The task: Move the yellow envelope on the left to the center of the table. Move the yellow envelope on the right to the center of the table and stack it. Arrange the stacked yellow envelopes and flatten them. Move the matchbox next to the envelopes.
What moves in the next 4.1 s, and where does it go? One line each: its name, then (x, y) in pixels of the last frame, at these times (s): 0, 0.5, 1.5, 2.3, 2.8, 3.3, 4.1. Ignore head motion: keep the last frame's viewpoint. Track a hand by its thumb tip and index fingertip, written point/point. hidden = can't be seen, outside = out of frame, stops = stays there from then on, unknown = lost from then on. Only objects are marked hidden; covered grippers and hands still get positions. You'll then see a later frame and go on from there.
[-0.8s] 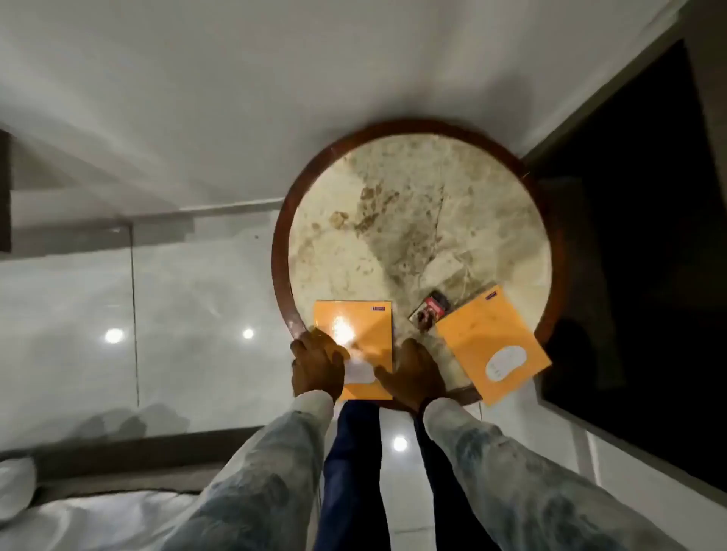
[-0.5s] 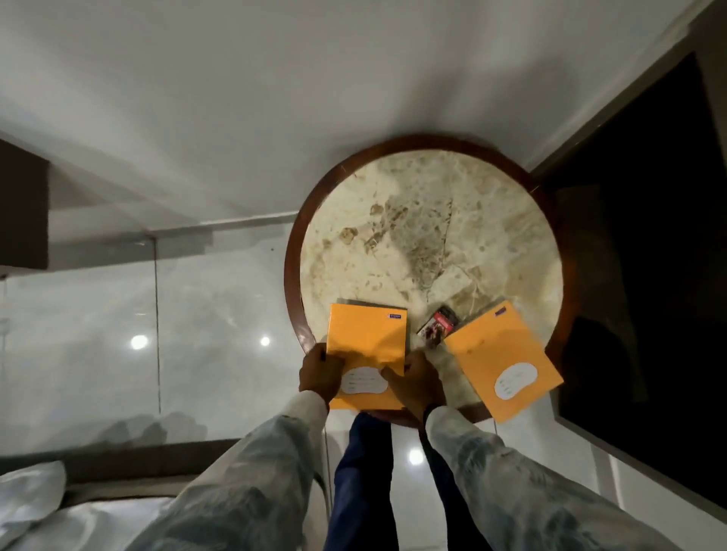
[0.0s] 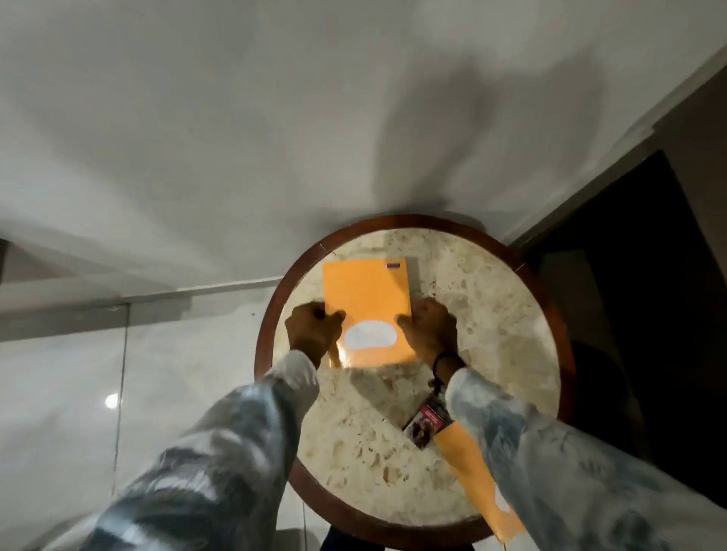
yellow envelope with white label: (368, 312) (372, 290) (372, 290) hidden hidden hidden hidden
yellow envelope with white label: (482, 477) (482, 477) (438, 327) (381, 281) (384, 271) (379, 284) (379, 289)
small red and black matchbox: (427, 423) (427, 423) (427, 423) (427, 423) (427, 423) (427, 423) (461, 270)
left hand: (345, 314)/(342, 324) (405, 404)/(396, 402) (404, 314)/(398, 327) (359, 283)/(345, 269) (362, 282)/(341, 264) (385, 289)/(366, 256) (398, 304)/(378, 269)
right hand: (397, 320)/(408, 323) (467, 379)/(485, 365) (454, 343)/(467, 346) (396, 273)/(403, 267) (405, 275)/(419, 259) (426, 328)/(433, 308) (445, 280)/(468, 280)

